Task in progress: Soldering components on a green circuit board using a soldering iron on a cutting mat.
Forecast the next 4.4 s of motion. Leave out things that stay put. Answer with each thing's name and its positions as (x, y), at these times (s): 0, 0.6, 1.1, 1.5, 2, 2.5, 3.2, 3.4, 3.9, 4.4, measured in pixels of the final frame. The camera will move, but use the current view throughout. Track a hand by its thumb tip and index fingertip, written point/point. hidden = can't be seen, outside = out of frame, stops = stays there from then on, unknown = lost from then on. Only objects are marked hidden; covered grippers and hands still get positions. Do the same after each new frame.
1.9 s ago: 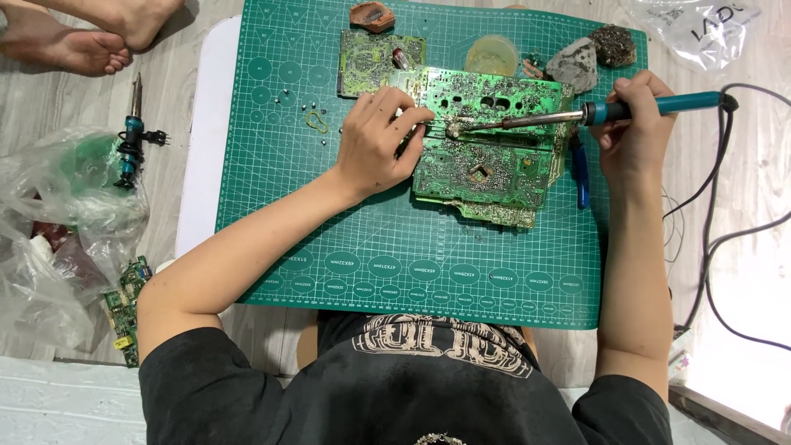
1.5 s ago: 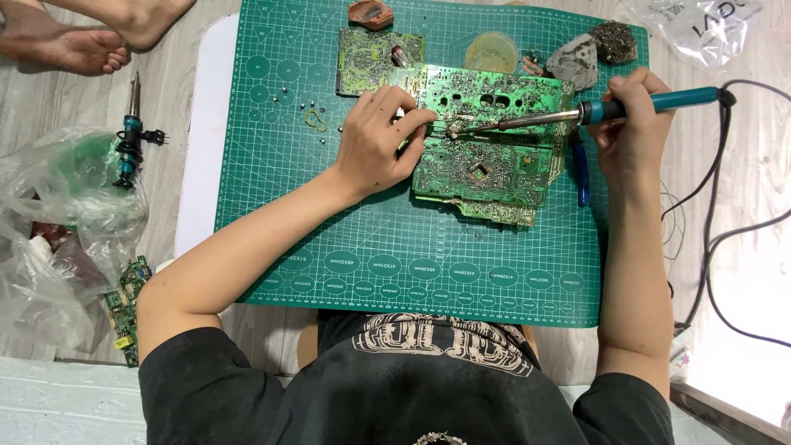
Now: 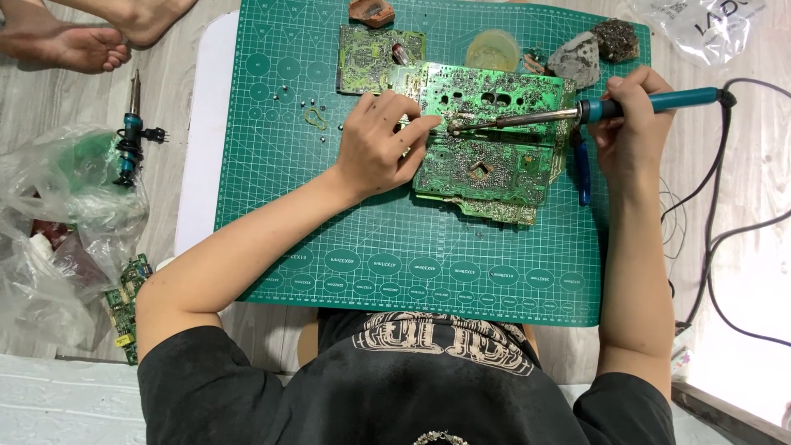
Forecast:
left hand: (426, 128)/(436, 120) (424, 129)/(435, 118) (423, 126)/(434, 118) (423, 129)/(434, 118) (424, 128)/(432, 120) (425, 126)/(436, 121) (421, 125)/(429, 118) (414, 116)/(421, 109) (422, 117)/(431, 111) (423, 115)/(430, 114)
right hand: (615, 79)/(624, 102) (616, 79)/(624, 101) (619, 79)/(627, 102) (625, 77)/(632, 102) (621, 79)/(628, 103) (617, 78)/(623, 102) (617, 86)/(614, 87) (617, 88)/(612, 83) stops

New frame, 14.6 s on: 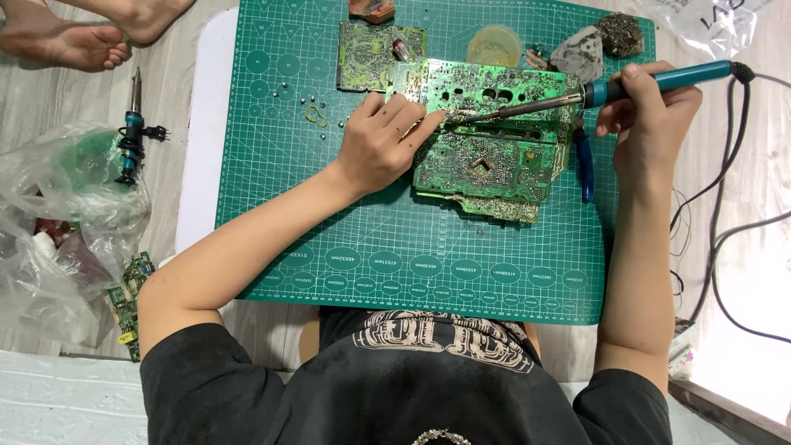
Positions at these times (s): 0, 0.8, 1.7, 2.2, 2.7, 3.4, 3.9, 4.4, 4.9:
teal-handled soldering iron: (595, 94) (594, 96) (594, 95) (592, 98) (593, 97) (612, 94) (602, 99) (596, 96) (596, 97)
right hand: (631, 67)/(621, 82) (630, 70)/(622, 81) (631, 70)/(623, 82) (628, 72)/(620, 84) (632, 73)/(625, 85) (658, 69)/(643, 81) (648, 72)/(636, 85) (638, 70)/(624, 83) (639, 71)/(625, 83)

